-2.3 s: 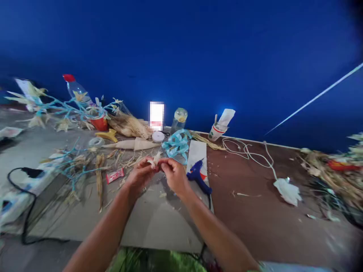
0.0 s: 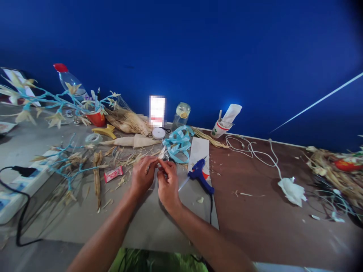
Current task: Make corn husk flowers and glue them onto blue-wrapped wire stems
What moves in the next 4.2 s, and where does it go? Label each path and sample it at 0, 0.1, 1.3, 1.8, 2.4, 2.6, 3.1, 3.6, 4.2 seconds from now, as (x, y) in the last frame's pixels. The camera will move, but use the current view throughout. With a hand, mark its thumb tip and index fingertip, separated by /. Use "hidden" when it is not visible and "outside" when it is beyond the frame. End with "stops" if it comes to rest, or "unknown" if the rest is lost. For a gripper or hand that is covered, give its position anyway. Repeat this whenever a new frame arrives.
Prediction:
small corn husk flower: (161, 156) (160, 156) (158, 161) (157, 160) (161, 164) (162, 163) (163, 164) (159, 160) (160, 161)
right hand: (160, 172)/(157, 160) (159, 172)/(157, 160) (171, 158)/(168, 169) (165, 162)/(165, 167) (167, 160)/(169, 165) (166, 159)/(168, 165) (167, 160)/(168, 166) (177, 153)/(170, 167) (165, 165)/(167, 166)

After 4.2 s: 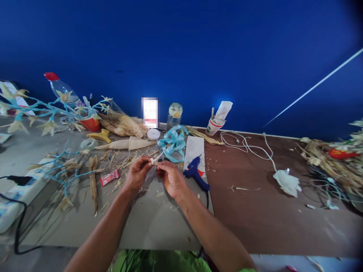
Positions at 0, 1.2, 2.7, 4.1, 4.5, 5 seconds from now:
small corn husk flower: (154, 162) (150, 161) (149, 158) (146, 160) (158, 176) (152, 177)
left hand: (153, 164)/(152, 161) (150, 162)/(149, 159) (148, 162)/(147, 162) (148, 162)/(149, 166) (151, 178)/(159, 173) (147, 178)/(153, 180)
right hand: (158, 165)/(161, 166) (153, 170)/(156, 173) (172, 156)/(171, 163) (166, 157)/(166, 157) (155, 153)/(153, 152) (136, 161)/(133, 163)

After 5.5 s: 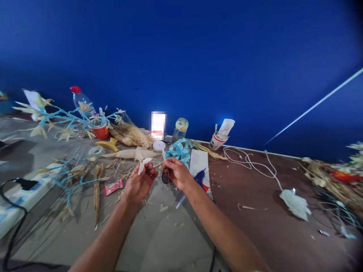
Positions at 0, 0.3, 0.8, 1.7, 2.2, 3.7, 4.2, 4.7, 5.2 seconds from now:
small corn husk flower: (143, 162) (147, 164) (145, 162) (149, 163) (151, 165) (163, 173) (162, 172) (164, 177) (164, 177)
wide pale corn husk: (146, 153) (146, 153) (146, 153) (146, 153) (143, 153) (172, 172) (171, 171) (172, 175) (171, 176)
narrow corn husk strip: (164, 156) (162, 169) (167, 175) hidden hidden hidden hidden hidden hidden
left hand: (147, 168)/(147, 166) (151, 170)/(151, 166) (147, 166)/(146, 165) (152, 168)/(149, 167) (151, 169)/(152, 169) (161, 176)/(160, 175) (161, 176)/(161, 170) (163, 182)/(164, 181) (162, 184)/(163, 181)
right hand: (165, 162)/(167, 162) (166, 174)/(168, 169) (173, 179)/(171, 174) (170, 154)/(162, 153) (151, 155)/(149, 151) (178, 172)/(171, 169) (179, 169)/(171, 165) (179, 169)/(170, 168) (179, 168)/(170, 168)

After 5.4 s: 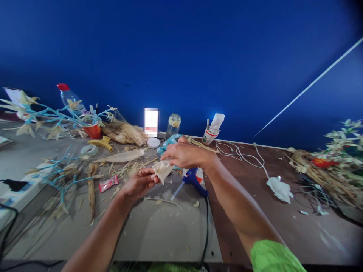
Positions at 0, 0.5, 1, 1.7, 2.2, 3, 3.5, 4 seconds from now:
small corn husk flower: (158, 171) (155, 169) (156, 168) (157, 172) (157, 174) (157, 172) (157, 171) (151, 166)
wide pale corn husk: (164, 168) (164, 160) (168, 160) (174, 159) (173, 162) (174, 161) (175, 163) (165, 155)
left hand: (155, 177)/(156, 175) (153, 174)/(153, 173) (154, 174)/(153, 171) (157, 174)/(155, 173) (158, 175)/(156, 174) (157, 174)/(156, 173) (158, 174)/(156, 173) (154, 170)/(149, 169)
right hand: (171, 161)/(163, 162) (185, 140)/(184, 123) (170, 153)/(168, 158) (181, 150)/(182, 151) (183, 149)/(185, 150) (187, 146)/(189, 148) (188, 146)/(188, 147) (196, 144)/(195, 144)

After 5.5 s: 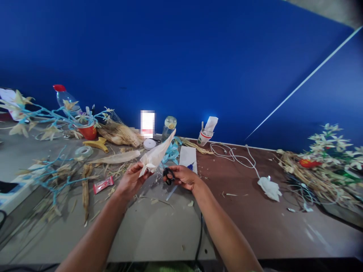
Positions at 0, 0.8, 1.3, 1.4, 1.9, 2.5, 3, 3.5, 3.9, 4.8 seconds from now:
small corn husk flower: (146, 165) (147, 165) (150, 169) (150, 169) (150, 169) (150, 169) (150, 170) (150, 170) (152, 171) (147, 164)
wide pale corn husk: (158, 154) (159, 154) (163, 159) (162, 159) (162, 160) (162, 159) (160, 163) (159, 164) (160, 168) (154, 160)
black-handled scissors: (169, 175) (184, 178) (177, 176) (177, 176) (176, 175) (177, 176) (178, 177) (178, 178) (175, 177) (175, 164)
left hand: (147, 170)/(144, 169) (147, 168)/(145, 169) (151, 172)/(148, 171) (151, 173)/(148, 172) (150, 171)/(148, 172) (150, 172)/(148, 173) (150, 172)/(148, 173) (152, 172)/(148, 174) (153, 174)/(152, 175) (148, 168)/(146, 168)
right hand: (168, 177)/(166, 174) (182, 186)/(178, 176) (176, 185)/(172, 175) (176, 184)/(172, 175) (175, 185)/(171, 176) (176, 185)/(172, 176) (177, 189)/(176, 181) (174, 188)/(172, 179) (172, 186)/(170, 175) (173, 168)/(175, 171)

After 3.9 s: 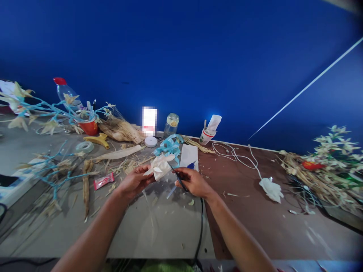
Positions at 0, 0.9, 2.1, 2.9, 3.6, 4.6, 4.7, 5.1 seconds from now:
small corn husk flower: (153, 168) (148, 161) (150, 159) (143, 159) (143, 159) (149, 168) (150, 169) (143, 162)
wide pale corn husk: (161, 165) (155, 157) (157, 158) (157, 164) (158, 163) (158, 161) (160, 160) (172, 150)
black-handled scissors: (177, 175) (177, 162) (167, 159) (167, 158) (167, 158) (166, 169) stops
left hand: (154, 172)/(153, 173) (149, 165)/(147, 166) (151, 165)/(149, 164) (150, 166)/(149, 164) (153, 165)/(149, 169) (161, 173)/(156, 176) (161, 175)/(157, 178) (153, 165)/(149, 167)
right hand: (173, 185)/(172, 173) (174, 167)/(176, 169) (163, 159)/(168, 152) (163, 163)/(164, 154) (165, 161)/(165, 153) (157, 160)/(159, 162) (164, 154)/(164, 159) (172, 154)/(173, 148)

